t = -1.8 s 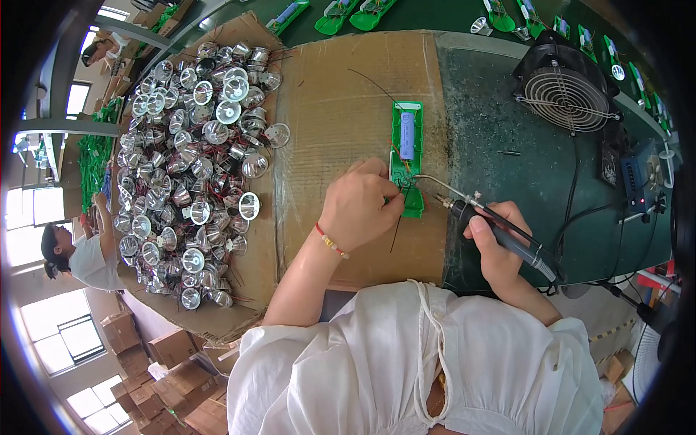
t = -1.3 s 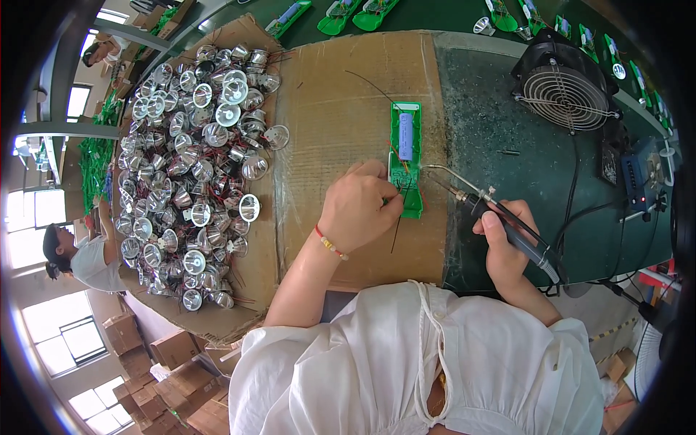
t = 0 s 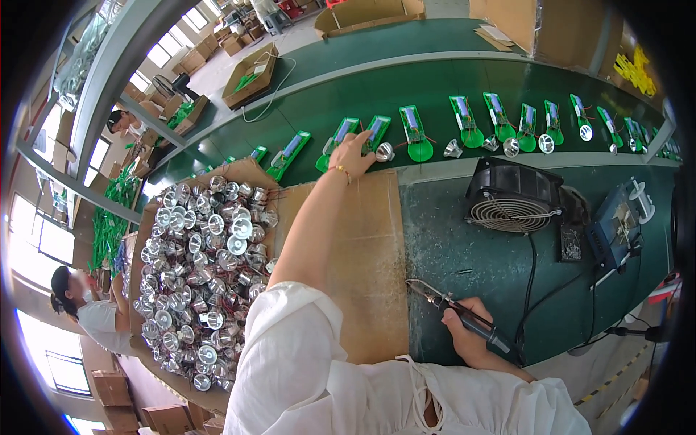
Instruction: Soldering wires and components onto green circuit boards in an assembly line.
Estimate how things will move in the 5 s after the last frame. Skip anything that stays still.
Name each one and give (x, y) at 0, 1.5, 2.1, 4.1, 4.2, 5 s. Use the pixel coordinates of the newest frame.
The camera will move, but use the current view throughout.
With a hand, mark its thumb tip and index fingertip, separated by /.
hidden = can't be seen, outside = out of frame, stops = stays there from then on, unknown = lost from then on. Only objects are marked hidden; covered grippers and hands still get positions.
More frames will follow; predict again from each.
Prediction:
soldering iron with solder feeder: (468, 315) (448, 347) stops
green housing with battery and board: (375, 134) (369, 302) stops
left hand: (371, 152)/(369, 129) (365, 327)/(361, 327) (368, 323)/(363, 327) stops
right hand: (446, 310)/(454, 307) (427, 345)/(436, 336) (433, 339)/(442, 332) (421, 336)/(428, 331) (421, 336)/(428, 331) (427, 338)/(434, 331)

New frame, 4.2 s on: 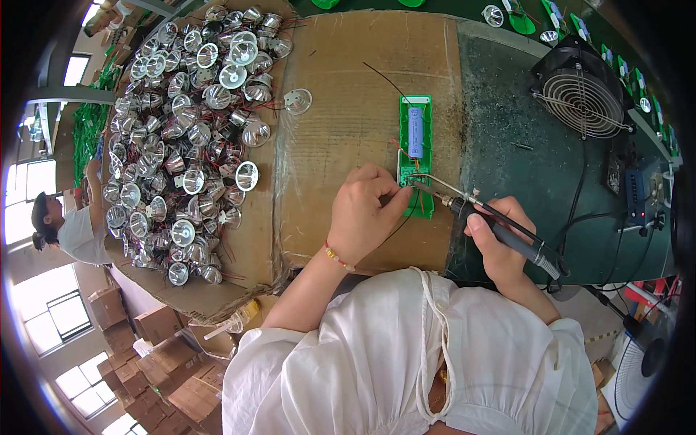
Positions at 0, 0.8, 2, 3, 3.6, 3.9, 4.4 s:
soldering iron with solder feeder: (500, 229) (504, 231) (520, 212) (523, 202) (527, 202) (526, 212) (498, 231)
green housing with battery and board: (415, 156) (415, 156) outside outside stops
silver reflector cup with wires: hidden hidden (493, 21) (511, 10) stops
silver reflector cup with wires: (298, 102) (298, 102) (298, 102) (334, 121) (375, 187) (367, 215) (386, 225)
left hand: (404, 190)/(394, 194) (406, 188)/(395, 193) (456, 4)/(439, 3) (335, 104)/(315, 114) (375, 155)/(357, 163) (374, 176)/(374, 175) (405, 180)/(396, 180)
right hand: (474, 216)/(481, 212) (481, 220)/(489, 213) (498, 197)/(506, 193) (510, 186)/(513, 185) (515, 182)/(515, 179) (510, 198)/(512, 194) (471, 216)/(481, 210)

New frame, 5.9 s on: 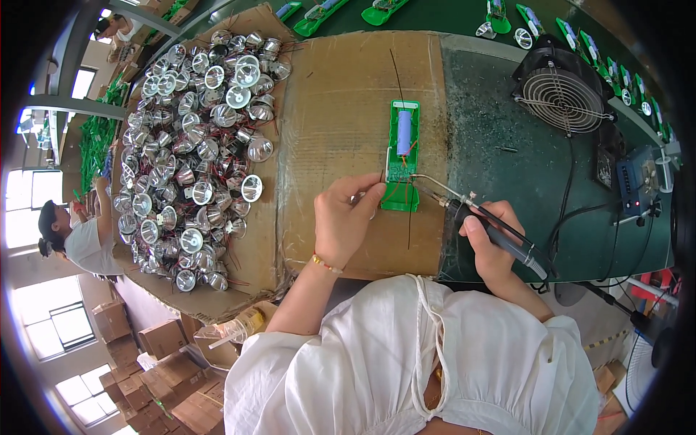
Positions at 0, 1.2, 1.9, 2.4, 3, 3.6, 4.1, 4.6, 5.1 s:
soldering iron with solder feeder: (489, 229) (491, 220) (509, 223) (505, 220) (507, 202) (513, 214) (492, 230) (489, 222) (507, 228)
green housing with battery and board: (402, 156) (402, 156) (459, 32) (485, 6) stops
green housing with battery and board: (384, 9) (384, 9) (384, 9) (411, 14) (401, 147) stops
silver reflector cup with wires: (364, 207) (374, 220) (444, 76) (454, 15) stops
silver reflector cup with wires: hidden hidden hidden hidden (211, 78) (360, 212) (383, 226) (389, 222) (391, 220)
left hand: (379, 186)/(378, 179) (391, 185)/(381, 189) (438, 55)/(432, 61) (395, 47)/(387, 27) (230, 73)/(217, 76) (362, 174)/(359, 175) (390, 188)/(386, 188) (394, 182)/(388, 185) (394, 182)/(387, 184)
right hand: (468, 217)/(474, 212) (471, 208)/(476, 203) (482, 201)/(490, 200) (478, 205)/(488, 201) (490, 189)/(494, 188) (491, 196)/(495, 197) (464, 215)/(475, 212) (460, 206)/(469, 204) (488, 213)/(497, 208)

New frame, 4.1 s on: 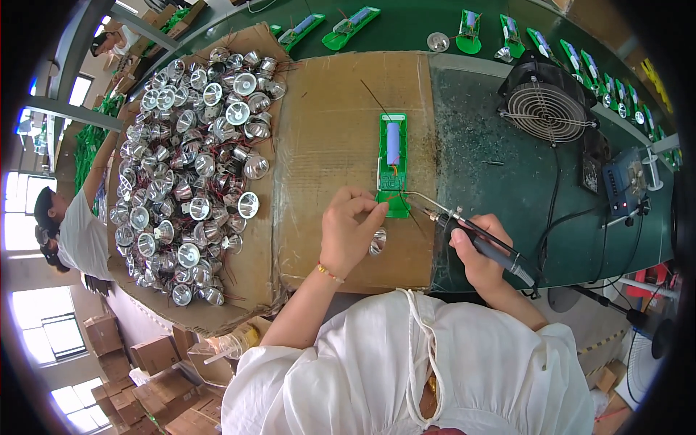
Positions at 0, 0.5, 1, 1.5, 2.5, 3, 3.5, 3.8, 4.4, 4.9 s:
soldering iron with solder feeder: (481, 241) (477, 234) (495, 239) (501, 231) (476, 221) (475, 221) (482, 221) (498, 216) (501, 213) (497, 218)
green housing with battery and board: (393, 164) (393, 164) (393, 164) (393, 164) (393, 164) (393, 164) (393, 164) (393, 164) (423, 49) (456, 31)
green housing with battery and board: (350, 28) (350, 28) (350, 28) (350, 28) (350, 28) (350, 28) (350, 28) (350, 28) (350, 28) (379, 50)
silver reflector cup with wires: (376, 241) (382, 237) (383, 235) (384, 234) (382, 234) (381, 232) (382, 233) (383, 231) (421, 92) (439, 47)
left hand: (382, 205)/(378, 205) (386, 199)/(380, 203) (386, 199)/(379, 201) (384, 199)/(377, 203) (385, 199)/(378, 206) (385, 200)/(379, 205) (385, 201)/(379, 205) (384, 200)/(378, 204) (405, 68)/(398, 78) (378, 86)/(370, 56)
right hand: (454, 229)/(464, 226) (450, 221)/(458, 219) (476, 226)/(485, 221) (478, 219)/(487, 211) (445, 211)/(452, 208) (449, 210)/(456, 206) (457, 210)/(464, 206) (477, 202)/(485, 200) stops

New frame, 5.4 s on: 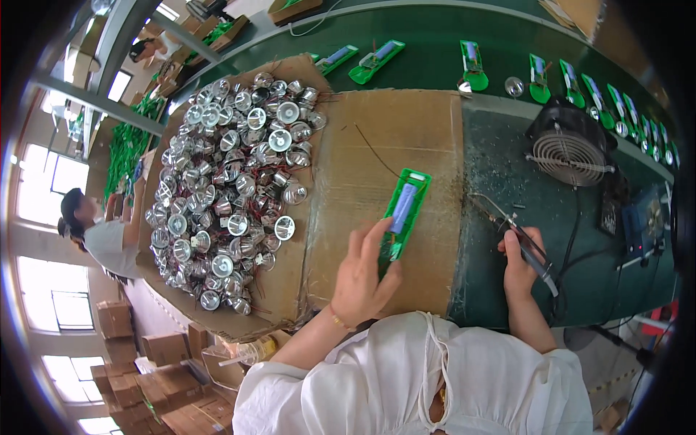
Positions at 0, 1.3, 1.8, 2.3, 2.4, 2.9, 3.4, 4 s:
green housing with battery and board: (401, 215) (431, 226) (431, 226) (431, 226) (425, 226) (424, 223) (419, 264) (410, 304)
small white plastic piece: hidden (353, 273) (380, 255) (445, 178) (446, 185) (449, 182) (442, 221) (417, 267)
left hand: (392, 264)/(386, 220) (350, 278)/(346, 272) (364, 252)/(370, 249) (427, 170)/(430, 165) (435, 175)/(435, 172) (437, 173)/(429, 166) (434, 218)/(430, 208) (418, 263)/(421, 267)
right hand: (509, 231)/(512, 232) (521, 223)/(521, 224) (513, 226)/(514, 227) (509, 228)/(511, 229) (508, 229)/(510, 229) (509, 226)/(512, 226) (524, 222)/(522, 227) (520, 222)/(520, 226)

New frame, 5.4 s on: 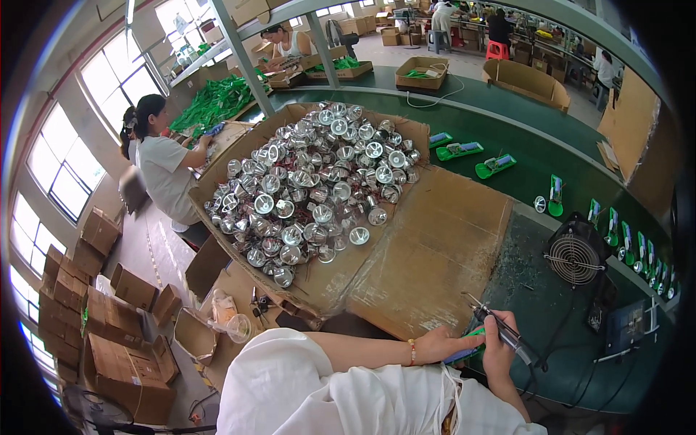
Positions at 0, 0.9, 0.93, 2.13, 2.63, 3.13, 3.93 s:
soldering iron with solder feeder: (502, 330) (518, 327) (518, 326) (491, 353) (491, 346) stops
green housing with battery and board: (465, 348) (454, 284) stops
left hand: (480, 336)/(456, 359) (445, 242)/(435, 235) (438, 239)/(428, 231) (426, 311)/(423, 307) (436, 304)/(430, 305) stops
right hand: (490, 316)/(489, 315) (513, 315)/(511, 310) (514, 316)/(513, 311) (477, 345)/(486, 338) (476, 336)/(482, 334) (475, 332)/(480, 329) (479, 329)/(482, 329)

